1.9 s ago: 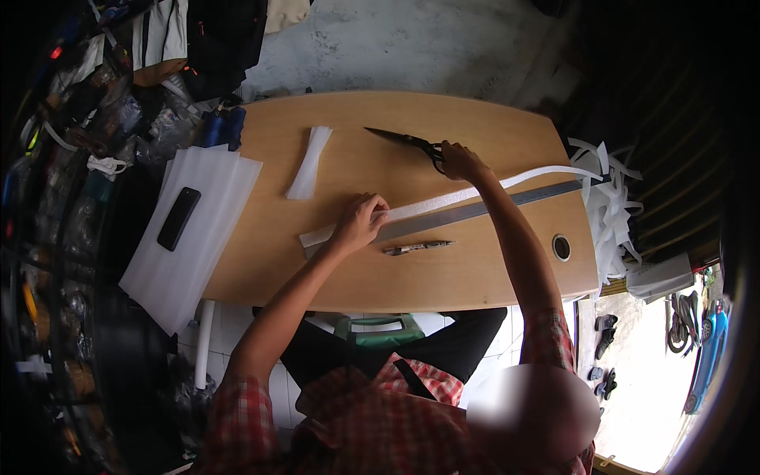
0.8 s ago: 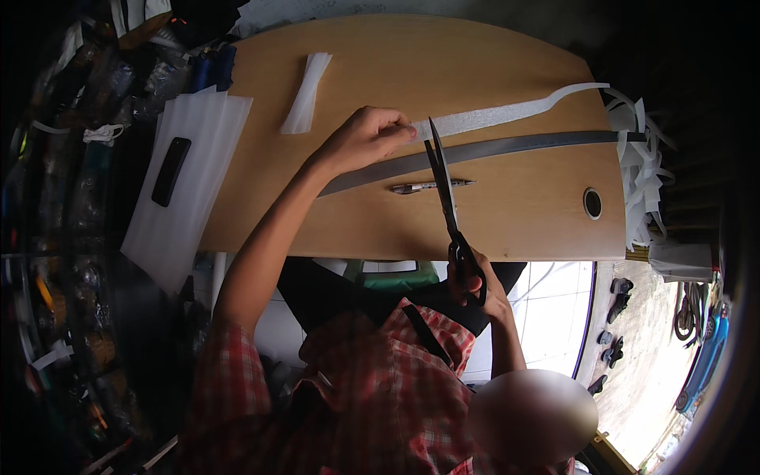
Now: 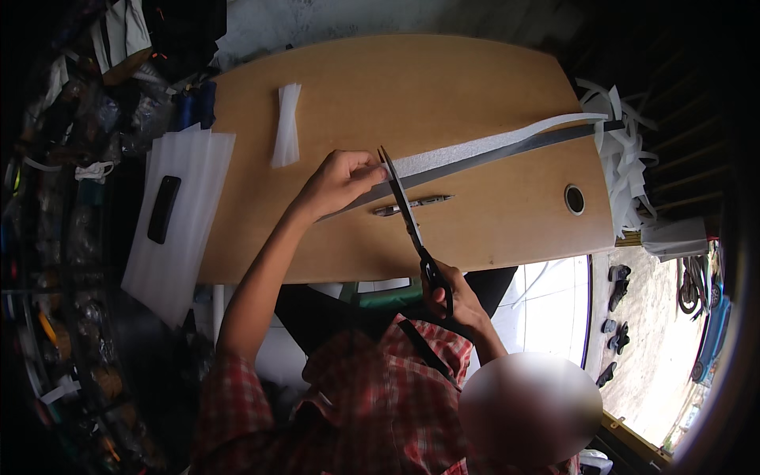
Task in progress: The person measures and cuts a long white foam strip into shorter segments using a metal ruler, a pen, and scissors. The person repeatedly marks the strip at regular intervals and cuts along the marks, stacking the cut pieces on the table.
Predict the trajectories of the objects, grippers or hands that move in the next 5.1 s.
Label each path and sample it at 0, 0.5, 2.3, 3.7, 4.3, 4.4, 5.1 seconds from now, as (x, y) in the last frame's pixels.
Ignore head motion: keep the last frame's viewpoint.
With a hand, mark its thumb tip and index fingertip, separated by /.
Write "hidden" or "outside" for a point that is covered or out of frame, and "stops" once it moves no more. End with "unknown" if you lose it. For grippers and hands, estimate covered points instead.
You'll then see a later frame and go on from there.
black scissors: (416, 237) (415, 236) (421, 127) (412, 108) stops
long white foam strip: (463, 151) (467, 153) (521, 138) (491, 147) (436, 158) (436, 159) (429, 159)
left hand: (384, 172)/(378, 182) (387, 175)/(381, 185) (294, 124)/(293, 102) (356, 203)/(362, 189) (304, 214)/(320, 199) (301, 217)/(316, 199) (293, 230)/(291, 211)
right hand: (441, 298)/(426, 282) (431, 296)/(430, 285) (441, 159)/(453, 138) (450, 173)/(448, 155) (426, 186)/(416, 165) (425, 188)/(412, 167) (396, 199)/(380, 175)

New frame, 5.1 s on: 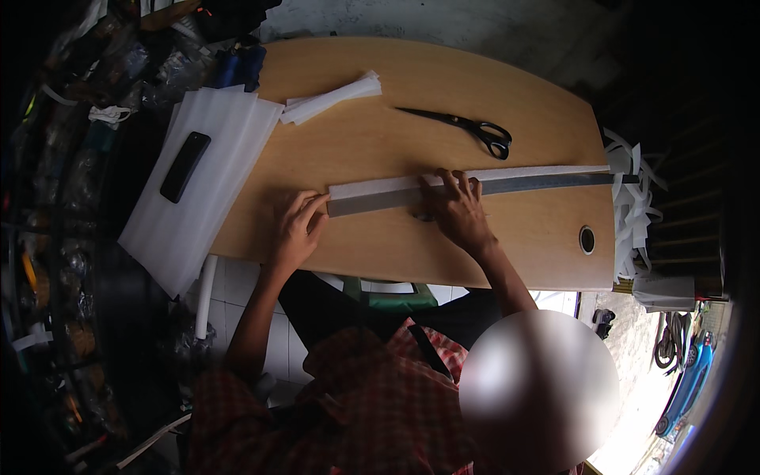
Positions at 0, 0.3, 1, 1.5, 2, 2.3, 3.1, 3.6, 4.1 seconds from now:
black and clear pen: (424, 216) (424, 216) (424, 216) (459, 205) (482, 180) (475, 182) (477, 185) (492, 195) (447, 226)
long white foam strip: (475, 176) (477, 175) (488, 173) (484, 174) (496, 173) (495, 174) (493, 173) (493, 174) (485, 174)
left hand: (323, 216)/(327, 196) (330, 211)/(336, 195) (408, 202)/(417, 187) (413, 197)/(431, 180) (410, 194)/(428, 181) (409, 196)/(426, 183) (410, 197)/(424, 185) (410, 197)/(429, 180) (417, 195)/(426, 179)
right hand: (431, 206)/(422, 180) (427, 208)/(418, 181) (457, 203)/(444, 185) (471, 211)/(472, 206) (453, 158)/(448, 169) (444, 165)/(455, 179) (446, 167)/(453, 179) (465, 181)/(465, 189) (452, 238)/(447, 218)

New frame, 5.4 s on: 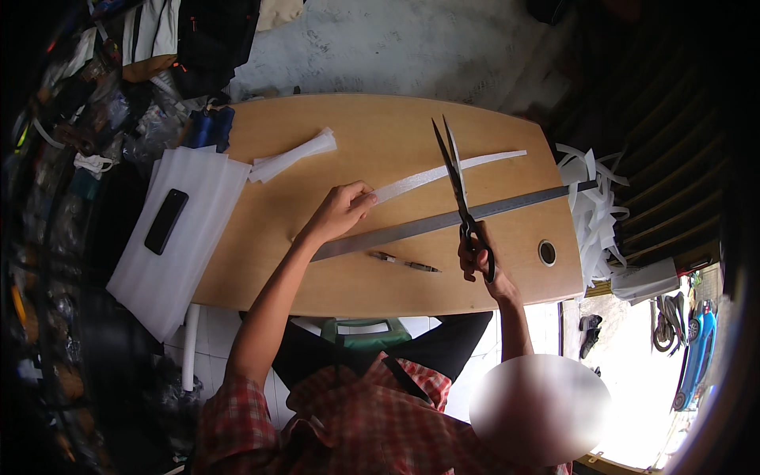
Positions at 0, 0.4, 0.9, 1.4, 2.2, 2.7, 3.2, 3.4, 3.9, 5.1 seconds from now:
black scissors: (463, 210) (424, 273) (415, 274) (412, 274) (423, 257) (434, 248) (439, 246) (439, 217) (414, 172) (411, 161)
long white foam strip: (416, 180) (412, 172) (436, 201) (433, 207) (479, 193) (479, 193) (491, 191) (480, 193) (422, 208) (412, 217)
short white foam piece: hidden hidden hidden hidden (303, 185) (294, 151) hidden hidden hidden hidden
left hand: (376, 196)/(370, 206) (374, 188)/(369, 199) (382, 211)/(375, 222) (382, 216)/(374, 228) (328, 171)/(332, 167) (310, 137)/(312, 130) (397, 210)/(396, 206) (388, 213)/(388, 211) (330, 234)/(334, 230) (310, 247)/(323, 235)
right hand: (479, 255)/(465, 238) (445, 317)/(431, 306) (427, 309)/(418, 307) (417, 306)/(415, 304) (448, 295)/(430, 299) (456, 286)/(428, 288) (437, 273)/(435, 278) (434, 250)/(446, 250) (419, 197)/(437, 186) (424, 232)/(407, 216)

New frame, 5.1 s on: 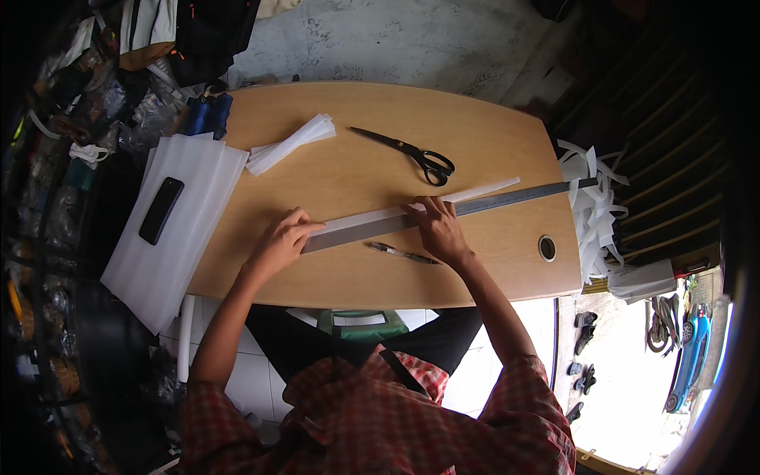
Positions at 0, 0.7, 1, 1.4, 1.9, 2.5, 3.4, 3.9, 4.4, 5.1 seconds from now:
black scissors: (411, 151) (411, 151) (411, 151) (411, 151) (411, 151) (411, 151) (411, 151) (403, 149) (409, 142) (428, 255)
black and clear pen: (401, 253) (401, 253) (401, 253) (441, 232) (427, 210) (425, 211) (400, 249) (408, 251) stops
long white foam strip: (412, 208) (413, 209) (411, 207) (411, 207) (435, 200) (435, 201) (414, 207) (413, 207) (402, 198) (412, 145)
left hand: (306, 237)/(320, 225) (368, 231)/(375, 222) (372, 229)/(380, 219) (373, 228)/(387, 216) (374, 230)/(382, 221) (376, 229)/(378, 222) (374, 225)/(378, 218) (377, 214)/(372, 209) (365, 207)/(359, 213) (358, 170)/(355, 179)
right hand: (423, 223)/(405, 207) (412, 228)/(405, 210) (411, 250)/(413, 235) (438, 252)/(444, 247) (395, 203)/(403, 211) (394, 209)/(399, 210) (405, 261)/(413, 250) (419, 168)/(421, 157) (423, 157)/(426, 153) (437, 330)/(431, 284)

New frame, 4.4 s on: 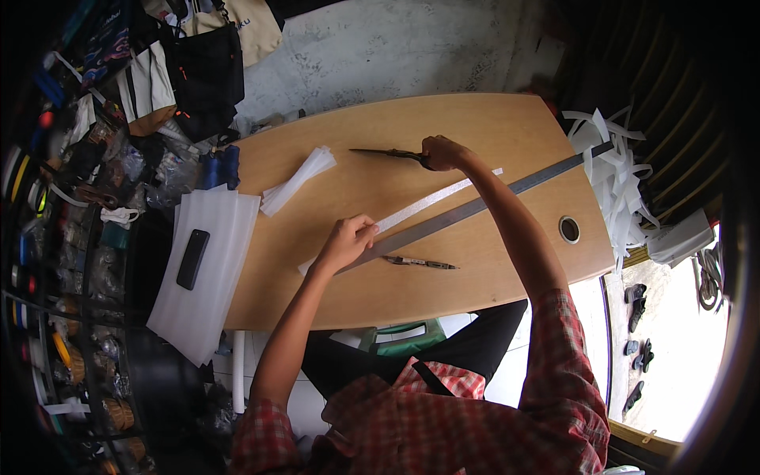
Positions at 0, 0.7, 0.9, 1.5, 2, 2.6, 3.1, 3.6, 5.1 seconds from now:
black scissors: (408, 154) (431, 264) (425, 276) (420, 279) (413, 286) (447, 265) (450, 266) (446, 187) (426, 162)
long white foam strip: (406, 211) (391, 162) (410, 166) (426, 196) (440, 192) (440, 192) (459, 182) (373, 225) (359, 244)
short white foam piece: hidden hidden hidden hidden (370, 229) (295, 180) hidden hidden hidden
left hand: (375, 227)/(372, 234) (348, 197)/(350, 205) (356, 200)/(358, 209) (378, 221)/(375, 230) (369, 224)/(368, 232) (298, 155)/(296, 150) (420, 216)/(412, 213) (341, 245)/(339, 242) (322, 265)/(342, 257)
right hand: (426, 165)/(429, 161) (451, 336)/(446, 291) (438, 352)/(441, 305) (435, 344)/(433, 313) (421, 340)/(430, 318) (465, 314)/(460, 300) (464, 308)/(457, 295) (442, 225)/(469, 217) (449, 193)/(447, 194)

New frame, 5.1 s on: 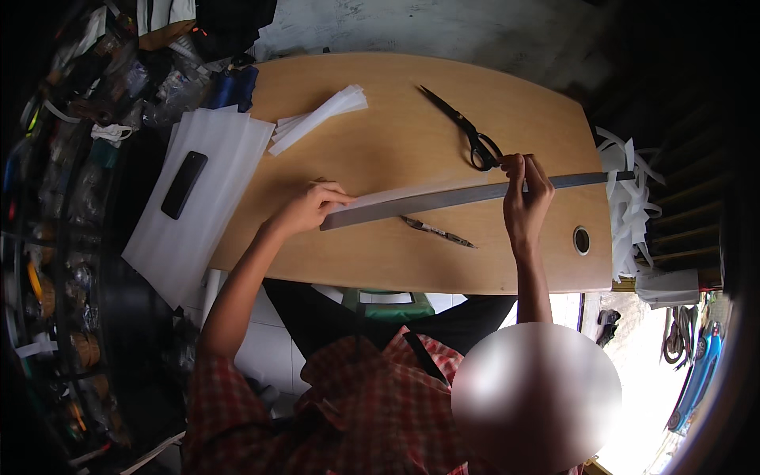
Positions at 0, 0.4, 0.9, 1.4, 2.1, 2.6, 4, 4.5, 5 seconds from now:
black and clear pen: (439, 232) (439, 232) (439, 232) (439, 232) (439, 232) (484, 199) (455, 219) (438, 222) (438, 222)
long white foam strip: (398, 192) (411, 188) (414, 187) (418, 187) (421, 184) (421, 182) (416, 181) (426, 183) (434, 158)
left hand: (330, 205)/(354, 201) (339, 207)/(357, 200) (346, 216)/(357, 201) (379, 205)/(386, 189) (402, 197)/(422, 186) (401, 199)/(423, 184) (401, 198)/(420, 187) (407, 196)/(413, 185) (394, 162)/(388, 159)
right hand: (493, 165)/(490, 164) (462, 203)/(447, 185) (464, 202)/(449, 184) (454, 202)/(449, 182) (449, 235)/(454, 217) (457, 180)/(453, 184) (449, 212)/(461, 212) (454, 184)/(459, 175) (471, 144)/(477, 137)

